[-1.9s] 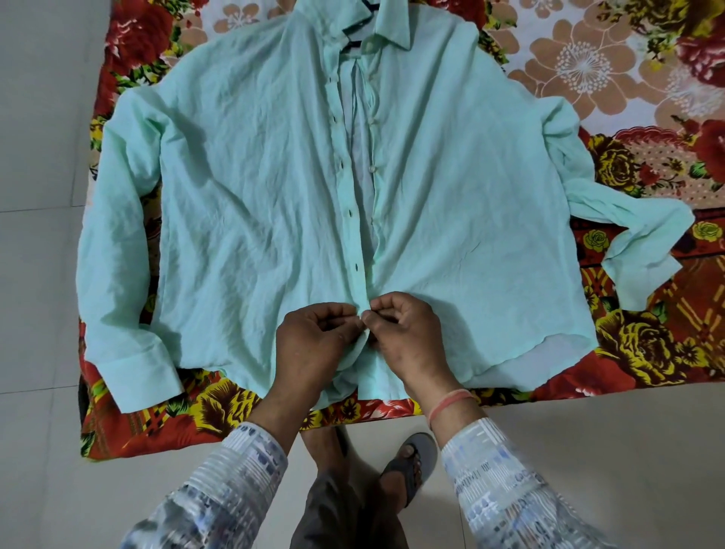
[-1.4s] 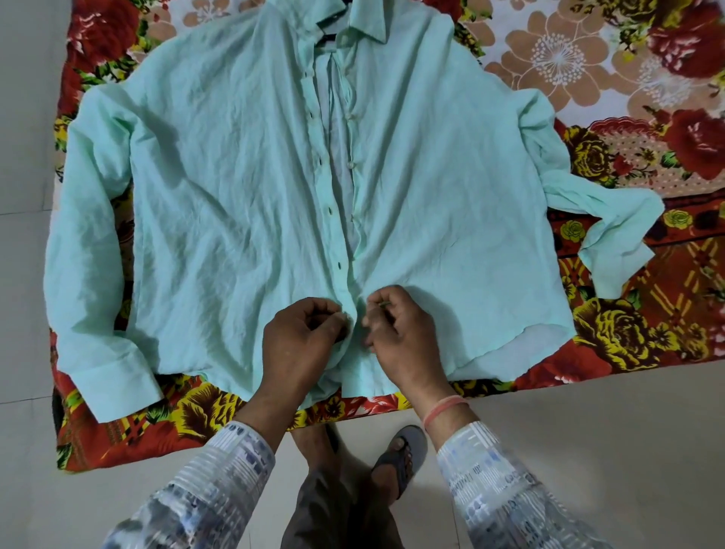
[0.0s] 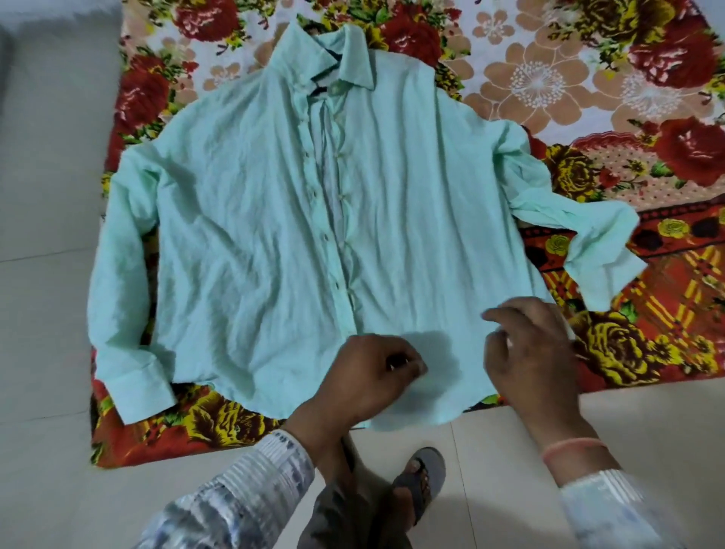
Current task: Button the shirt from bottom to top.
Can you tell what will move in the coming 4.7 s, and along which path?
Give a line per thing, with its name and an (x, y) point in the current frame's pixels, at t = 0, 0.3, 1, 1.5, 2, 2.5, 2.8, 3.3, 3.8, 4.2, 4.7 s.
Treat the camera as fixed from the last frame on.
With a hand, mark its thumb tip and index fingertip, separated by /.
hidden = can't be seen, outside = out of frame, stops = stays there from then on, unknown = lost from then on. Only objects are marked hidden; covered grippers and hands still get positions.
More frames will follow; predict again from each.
mint green button-up shirt: (338, 232) (331, 229) (323, 225) (322, 223) (323, 225) (324, 224) (326, 226) (318, 216) (325, 218) (321, 215) (326, 212)
left hand: (411, 355)/(410, 356) (333, 282)/(326, 277) (336, 270)/(330, 283) (328, 294)/(328, 283) (323, 291)/(328, 285) (337, 295)/(333, 278) (334, 293)/(334, 281) (324, 239)/(310, 243) (322, 240)/(318, 230) (322, 245)/(319, 231) (329, 247)/(321, 235)
right hand: (489, 327)/(476, 317) (348, 294)/(339, 287) (347, 293)/(344, 295) (344, 285)/(339, 280) (342, 287)/(335, 282) (346, 285)/(343, 275) (348, 285)/(349, 274) (343, 246)/(337, 247) (341, 233)/(334, 233) (335, 234)/(329, 229) (329, 233)/(330, 233)

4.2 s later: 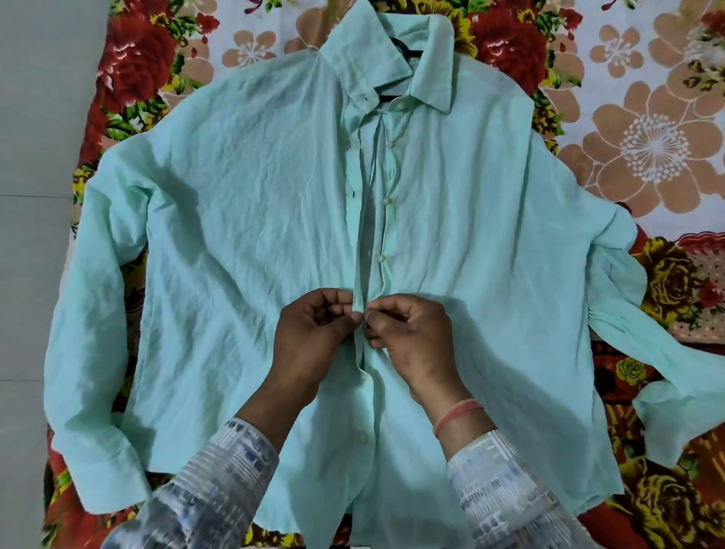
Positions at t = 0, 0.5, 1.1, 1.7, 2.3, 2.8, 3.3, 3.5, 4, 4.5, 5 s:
left hand: (354, 321)/(353, 304) (362, 327)/(355, 310) (358, 323)/(359, 304) (356, 307)/(354, 299) (364, 268)/(354, 264) (353, 250)/(353, 243) (377, 223)/(352, 229) (361, 231)/(357, 225) (345, 247)/(348, 226) (355, 258)/(347, 236) (353, 254)/(353, 250)
right hand: (373, 314)/(367, 311) (365, 311)/(365, 308) (376, 312)/(381, 300) (376, 312)/(381, 300) (384, 267)/(377, 267) (377, 257)/(372, 262) (380, 245)/(379, 239) (376, 249)/(374, 240) (372, 247)/(370, 241) (366, 245)/(362, 245) (371, 250)/(371, 234)

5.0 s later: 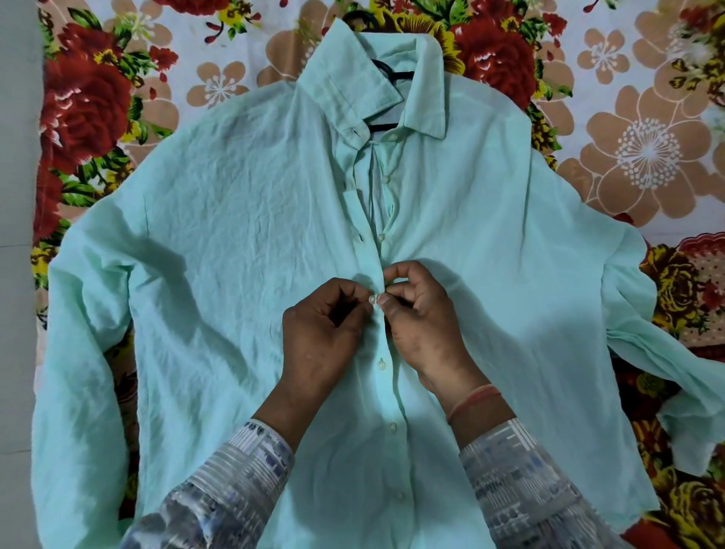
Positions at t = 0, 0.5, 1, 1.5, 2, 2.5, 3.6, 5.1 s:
mint green button-up shirt: (379, 345) (378, 345) (379, 345) (383, 338) (383, 338) (384, 338) (383, 331) (385, 325)
left hand: (366, 306)/(366, 304) (353, 275)/(350, 270) (360, 236)/(355, 229) (355, 241)/(358, 228) (363, 237)/(357, 224) (359, 240)/(361, 226) (354, 162)/(345, 150) (362, 177)/(351, 158)
right hand: (382, 297)/(381, 281) (390, 262)/(385, 267) (380, 242)/(381, 248) (375, 222)/(371, 220) (370, 227)/(368, 223) (377, 230)/(383, 216) (376, 171)/(382, 181) (371, 156)/(371, 179)

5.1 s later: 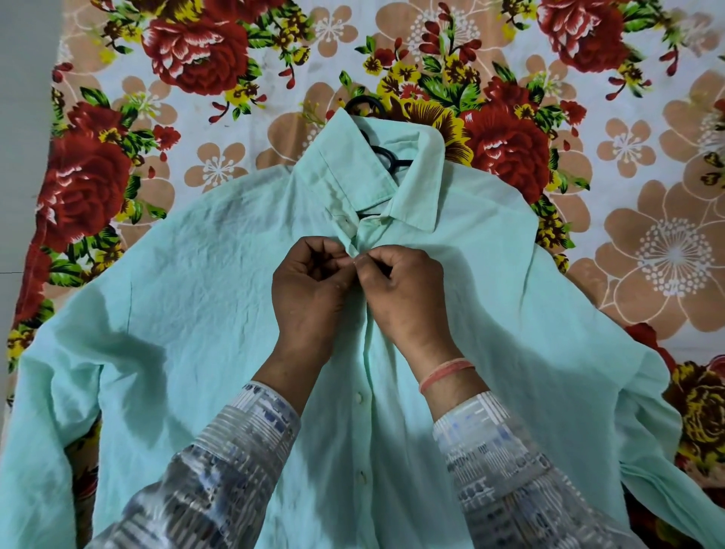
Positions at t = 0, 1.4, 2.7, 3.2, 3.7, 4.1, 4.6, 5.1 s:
mint green button-up shirt: (362, 451) (363, 445) (362, 448) (362, 447) (363, 444) (361, 411) (360, 403) (361, 403)
left hand: (355, 272)/(342, 257) (352, 262)/(340, 251) (353, 268)/(336, 256) (351, 269)/(337, 258) (334, 242)/(327, 241) (347, 222)/(348, 208) (324, 210)/(327, 207) (332, 200)/(336, 201)
right hand: (363, 255)/(363, 276) (363, 260)/(357, 251) (360, 254)/(358, 266) (356, 249)/(354, 258) (372, 237)/(372, 254) (368, 207)/(369, 206) (379, 198)/(375, 202) (357, 197)/(357, 207)

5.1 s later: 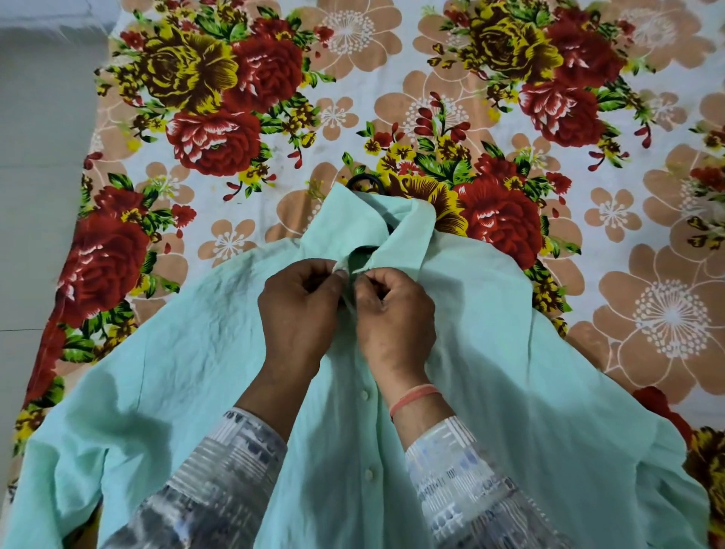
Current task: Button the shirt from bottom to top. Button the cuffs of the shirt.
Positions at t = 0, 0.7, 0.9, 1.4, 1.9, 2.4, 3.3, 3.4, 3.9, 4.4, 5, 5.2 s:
mint green button-up shirt: (369, 484) (368, 490) (368, 494) (369, 496) (369, 498) (369, 496) outside outside outside outside outside outside
left hand: (337, 275)/(341, 276) (342, 294)/(354, 289) (336, 290)/(353, 292) (355, 299)/(351, 287) (344, 297)/(351, 289) (338, 295)/(322, 263) (400, 343)/(383, 285) (438, 366)/(436, 316) outside outside outside outside
right hand: (361, 272)/(360, 280) (357, 280)/(355, 305) (359, 278)/(361, 307) (360, 288)/(352, 299) (371, 280)/(366, 294) (382, 269)/(379, 292) (412, 337)/(419, 304) (456, 364)/(465, 328) outside outside outside outside

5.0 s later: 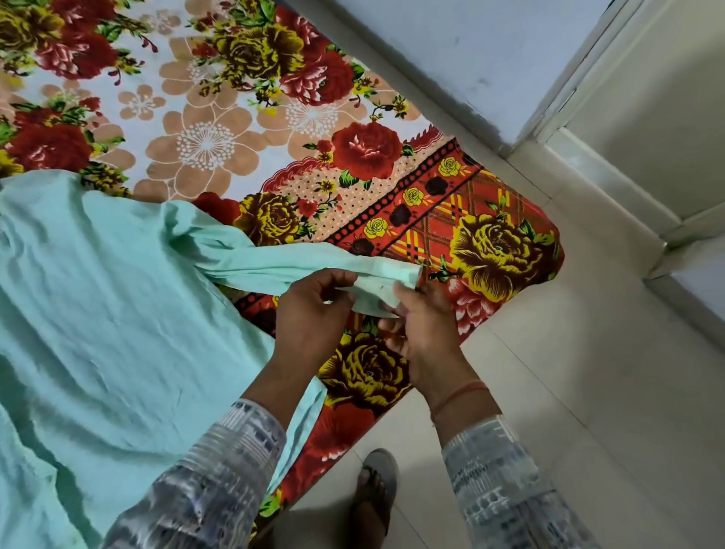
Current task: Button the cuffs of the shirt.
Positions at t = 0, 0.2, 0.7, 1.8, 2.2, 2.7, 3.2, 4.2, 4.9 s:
mint green button-up shirt: (68, 458) (77, 439) (95, 418) (101, 402) (91, 407) (82, 393) (86, 386) (76, 398) (82, 403)
left hand: (346, 290)/(354, 277) (357, 281)/(360, 263) (383, 278)/(384, 241) (359, 268)/(359, 259) (350, 273)/(349, 266) (354, 267)/(357, 259) (353, 271)/(360, 268) (345, 281)/(354, 264) (359, 289)/(361, 268)
right hand: (402, 286)/(409, 282) (416, 291)/(423, 273) (398, 274)/(407, 261) (372, 262)/(376, 254) (369, 271)/(372, 270) (371, 270)/(370, 267) (373, 273)/(378, 263) (366, 281)/(380, 271) (373, 286)/(369, 276)

